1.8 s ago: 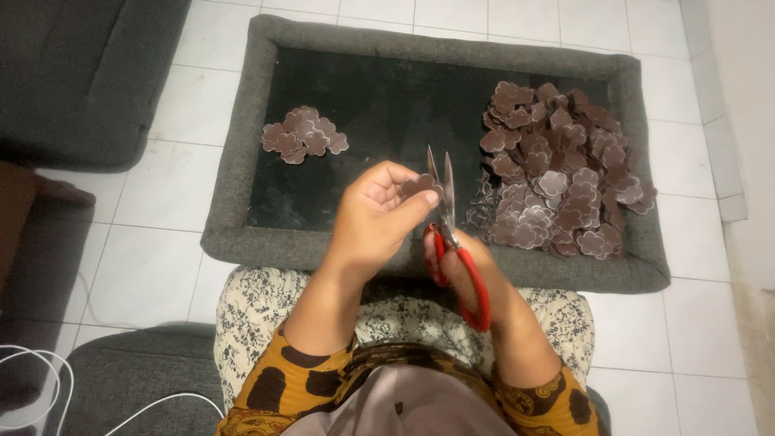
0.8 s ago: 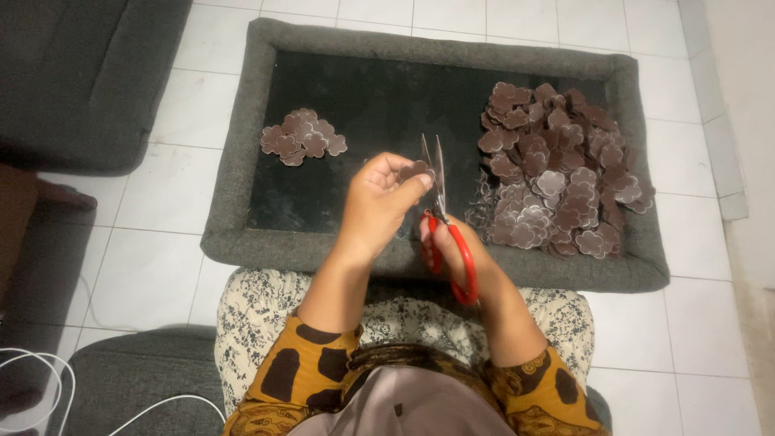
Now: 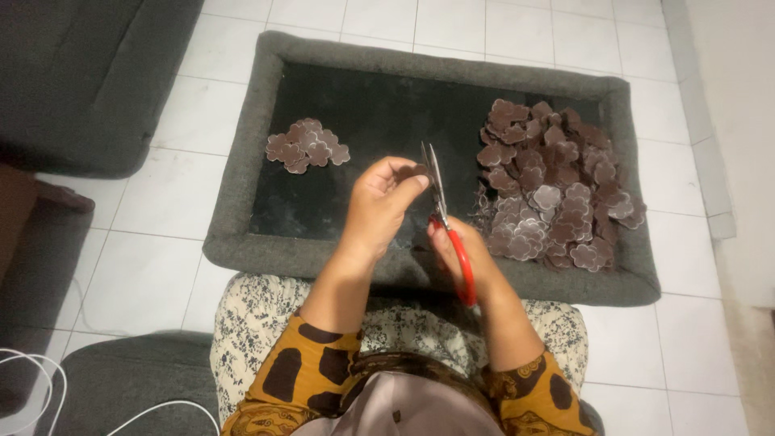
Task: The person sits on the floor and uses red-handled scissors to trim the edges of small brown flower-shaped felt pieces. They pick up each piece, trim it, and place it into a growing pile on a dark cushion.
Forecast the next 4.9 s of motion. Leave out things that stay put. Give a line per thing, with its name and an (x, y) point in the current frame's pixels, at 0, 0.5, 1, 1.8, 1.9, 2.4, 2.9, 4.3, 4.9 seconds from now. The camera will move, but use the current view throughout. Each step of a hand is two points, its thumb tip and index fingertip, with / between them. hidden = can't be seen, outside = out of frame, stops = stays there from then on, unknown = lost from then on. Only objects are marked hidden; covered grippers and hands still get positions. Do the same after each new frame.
brown felt flower piece: (415, 174) (416, 158) (416, 168) (414, 166) (414, 167) (412, 170) (412, 169) (414, 171) (417, 175)
left hand: (423, 180)/(422, 172) (426, 168)/(425, 152) (426, 179)/(423, 163) (423, 177)/(417, 161) (422, 178)/(416, 162) (420, 180)/(411, 166) (421, 179)/(408, 159) (419, 180)/(407, 158) (423, 186)/(411, 166)

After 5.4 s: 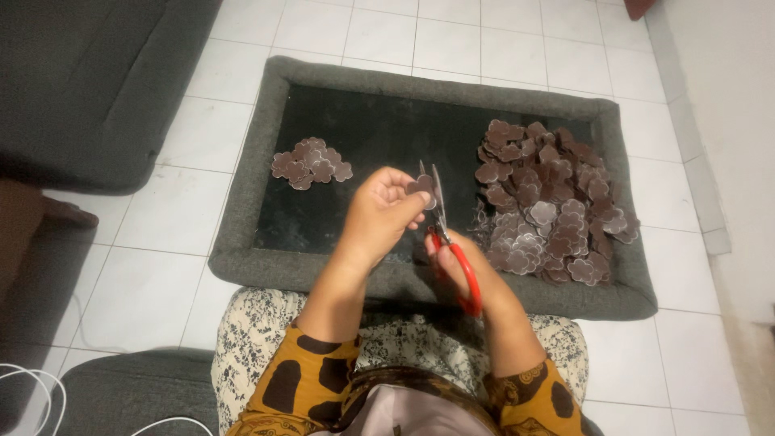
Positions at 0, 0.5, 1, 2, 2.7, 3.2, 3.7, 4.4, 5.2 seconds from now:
red-handled scissors: (442, 234) (447, 235) (447, 233) (455, 233) (451, 235) (460, 231) (485, 231) (491, 222) (530, 252)
brown felt flower piece: (421, 190) (428, 192) (429, 192) (441, 203) (432, 203) (427, 199) (420, 190) (302, 161) hidden
left hand: (427, 198)/(419, 187) (434, 199)/(433, 195) (433, 198)/(434, 196) (444, 208)/(442, 212) (432, 206)/(431, 204) (429, 204)/(431, 194) (420, 200)/(419, 177) (319, 160)/(299, 143) (449, 214)/(410, 175)
right hand: (442, 250)/(432, 257) (451, 252)/(429, 253) (451, 251)/(431, 251) (449, 245)/(434, 248) (445, 248)/(432, 243) (457, 240)/(444, 252) (489, 234)/(466, 248) (502, 224)/(472, 242) (544, 259)/(506, 268)

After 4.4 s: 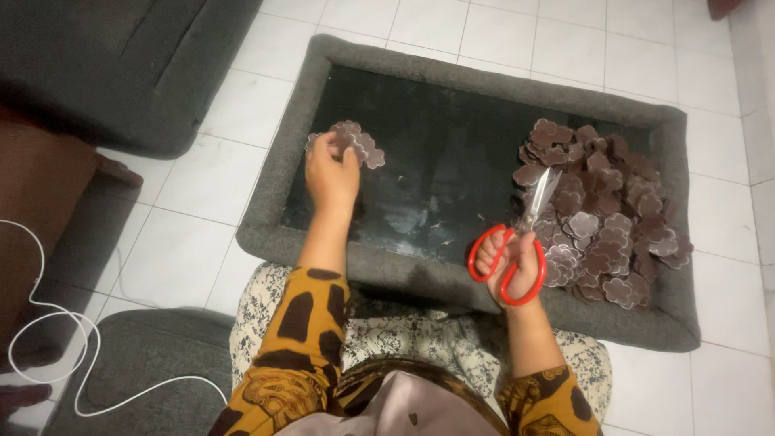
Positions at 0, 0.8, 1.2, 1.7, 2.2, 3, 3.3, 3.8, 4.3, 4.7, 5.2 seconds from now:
red-handled scissors: (524, 228) (563, 265) (592, 267) (588, 267) (590, 266) (591, 272) (577, 272) (589, 268) (588, 267) (569, 229) (548, 193)
brown felt flower piece: hidden hidden hidden (535, 203) (540, 199) (540, 199) (540, 199) (532, 203) (535, 203) (521, 199) (494, 181)
left hand: (352, 145)/(334, 126) (480, 215)/(443, 169) (535, 239)/(513, 193) (539, 210)/(534, 191) (590, 213)/(540, 148) outside (750, 247)/(766, 197) (538, 218)/(529, 190) (529, 203)/(529, 181) (508, 187)/(506, 157) (482, 199)/(481, 167)
right hand: (536, 231)/(500, 246) (577, 274)/(534, 278) (606, 278)/(562, 279) (602, 274)/(559, 277) (599, 275)/(559, 279) (601, 277)/(559, 281) (598, 282)/(557, 285) (598, 274)/(560, 280) (595, 270)/(559, 276) (539, 233)/(529, 235) (496, 200)/(506, 202)

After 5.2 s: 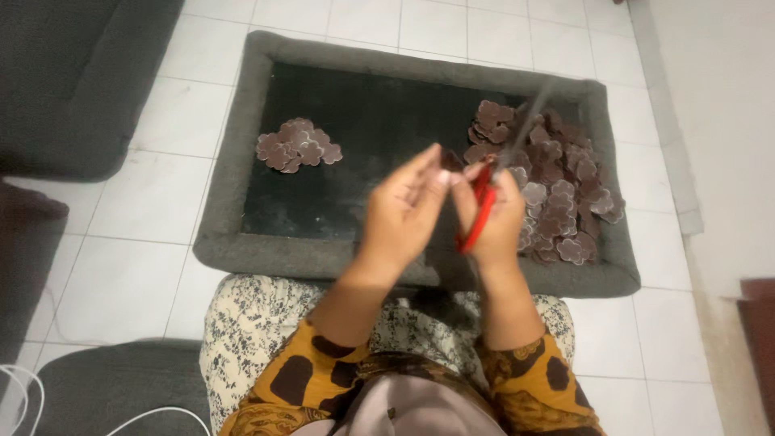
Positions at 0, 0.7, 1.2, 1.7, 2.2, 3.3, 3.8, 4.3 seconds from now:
red-handled scissors: (498, 168) (509, 178) (512, 186) (493, 205) (452, 225) (456, 227) stops
brown felt flower piece: (449, 162) (440, 178) (445, 184) (444, 179) (436, 167) (443, 171) (445, 175) (438, 177)
left hand: (440, 180)/(436, 151) (420, 183)/(440, 151) (427, 181)/(443, 180) (425, 176)/(435, 174) (433, 173)/(427, 157) (440, 176)/(433, 168) (441, 180)/(435, 171) (437, 182)/(431, 166)
right hand: (452, 180)/(462, 181) (457, 190)/(470, 184) (460, 198)/(473, 191) (454, 221)/(454, 214) (427, 244)/(425, 230) (440, 243)/(428, 238) (454, 245)/(436, 246) (452, 246)/(437, 249)

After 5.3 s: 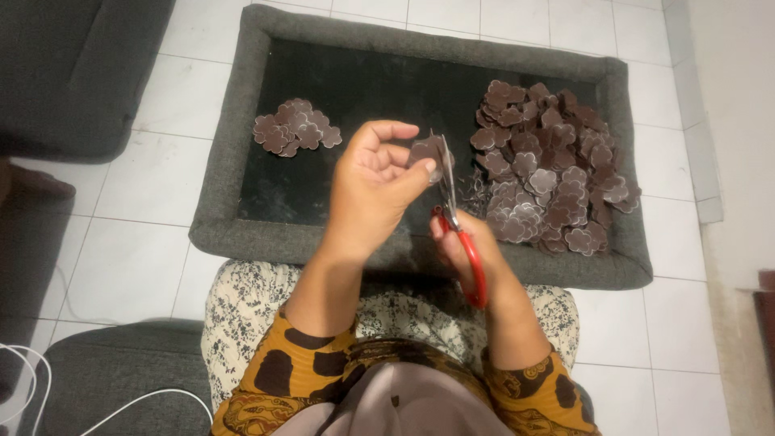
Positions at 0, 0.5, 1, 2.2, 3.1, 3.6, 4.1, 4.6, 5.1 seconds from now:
red-handled scissors: (452, 218) (452, 217) (457, 217) (466, 216) (471, 211) (466, 210) (461, 207) (450, 205) (448, 206)
brown felt flower piece: (430, 157) (431, 161) (436, 168) (454, 181) (459, 179) (449, 178) (441, 167) (424, 160) (417, 154)
left hand: (429, 165)/(416, 132) (431, 167)/(414, 131) (438, 173)/(433, 157) (455, 183)/(455, 179) (460, 180)/(454, 183) (450, 176)/(449, 177) (441, 165)/(442, 162) (425, 157)/(428, 156) (418, 154)/(419, 152)
right hand: (447, 235)/(437, 238) (449, 235)/(439, 237) (454, 239)/(435, 236) (471, 239)/(438, 233) (467, 226)/(447, 229) (463, 226)/(446, 230) (456, 215)/(444, 229) (446, 212)/(434, 227) (439, 211)/(436, 228)

